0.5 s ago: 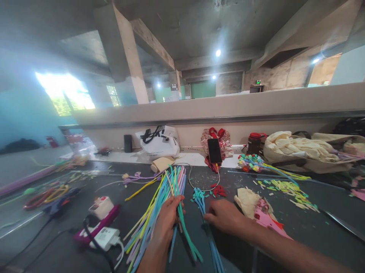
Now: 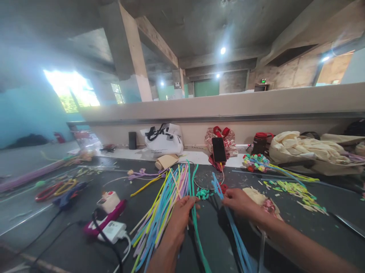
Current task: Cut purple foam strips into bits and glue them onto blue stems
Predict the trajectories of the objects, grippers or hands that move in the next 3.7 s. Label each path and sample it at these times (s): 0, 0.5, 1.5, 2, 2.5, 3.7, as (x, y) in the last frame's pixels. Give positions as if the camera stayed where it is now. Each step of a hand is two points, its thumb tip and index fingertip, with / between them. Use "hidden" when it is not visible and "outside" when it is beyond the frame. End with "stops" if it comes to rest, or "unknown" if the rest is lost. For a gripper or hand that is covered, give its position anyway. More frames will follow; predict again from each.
bunch of green foam strips: (194, 211) (190, 210) (180, 204) hidden hidden (154, 204)
bunch of blue stems: (230, 220) (241, 222) (237, 216) stops
left hand: (196, 198)/(198, 202) (192, 201)/(193, 205) (182, 195)/(184, 200) unknown
right hand: (226, 201)/(225, 207) (226, 192)/(225, 192) unknown

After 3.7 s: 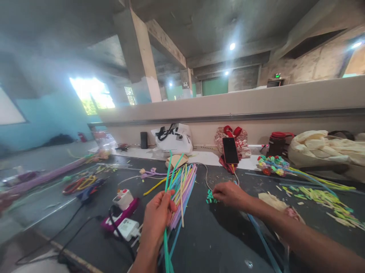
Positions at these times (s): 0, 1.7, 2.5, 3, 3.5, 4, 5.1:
bunch of green foam strips: (167, 205) (169, 192) (168, 204) stops
bunch of purple foam strips: (184, 197) (200, 204) (207, 206) (200, 212) (201, 210) (203, 207) (242, 215)
left hand: (171, 191)/(175, 196) (170, 200)/(167, 196) (185, 201)/(187, 203) (185, 203)/(184, 202) (183, 198)/(185, 201) unknown
right hand: (216, 194)/(214, 198) (193, 193)/(193, 193) (197, 192)/(197, 191) (193, 200)/(194, 196) (194, 197)/(195, 193) (200, 193)/(199, 192) (228, 205)/(231, 209)

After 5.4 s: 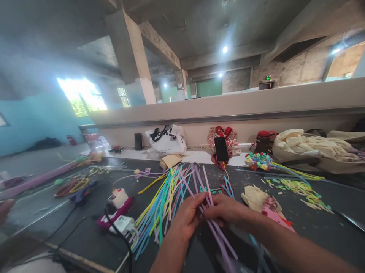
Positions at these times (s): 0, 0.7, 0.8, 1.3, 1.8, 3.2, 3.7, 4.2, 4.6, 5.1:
bunch of purple foam strips: (212, 216) (215, 215) (214, 213) (212, 206) (213, 209) (211, 212) (211, 217) (212, 222) (210, 222) (216, 217)
left hand: (208, 195)/(212, 198) (217, 199)/(225, 199) (217, 199)/(224, 199) (215, 201)/(219, 208) (214, 210)/(219, 220) (215, 218)/(222, 235) (218, 214)/(224, 224) (219, 209)/(226, 221) (219, 206)/(225, 218) (221, 211)/(225, 219)
right hand: (207, 218)/(210, 220) (211, 209)/(216, 221) (210, 211)/(216, 223) (217, 181)/(218, 187) (221, 178)/(218, 182) (218, 183)/(219, 188) (213, 191)/(215, 196) (221, 186)/(204, 190) (214, 192)/(209, 202) (217, 188)/(218, 196)

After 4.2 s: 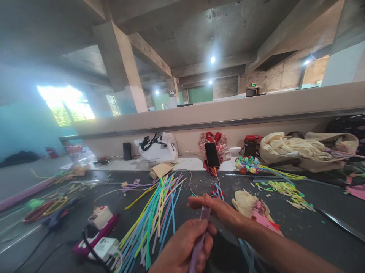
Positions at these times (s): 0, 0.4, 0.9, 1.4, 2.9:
bunch of purple foam strips: (200, 234) (198, 234) (205, 228) (206, 225) (189, 221)
left hand: (207, 219)/(215, 231) (208, 216)/(213, 228) (210, 220)/(215, 228) (210, 223)/(215, 233) (192, 216)/(195, 224)
right hand: (207, 194)/(191, 200) (202, 201)/(197, 212) (205, 196)/(207, 204) (203, 202)/(203, 211) (200, 189)/(200, 185)

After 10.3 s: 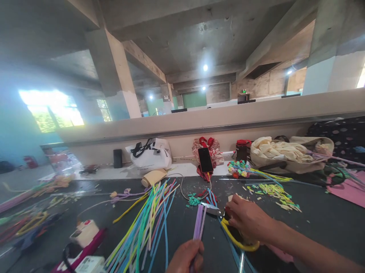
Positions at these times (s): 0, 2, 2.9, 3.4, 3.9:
bunch of purple foam strips: (198, 231) (195, 235) (196, 242) (193, 236) (197, 237)
scissors with yellow and red handles: (229, 222) (225, 238) (218, 239) (222, 238) (217, 237)
left hand: (198, 237)/(202, 254) (198, 244)/(199, 262) (198, 249)/(196, 261) (195, 240)/(195, 253) (202, 244)/(200, 255)
right hand: (234, 220)/(230, 215) (216, 243)/(218, 243) (220, 258)/(228, 259) (217, 240)/(222, 258) (214, 243)/(223, 263)

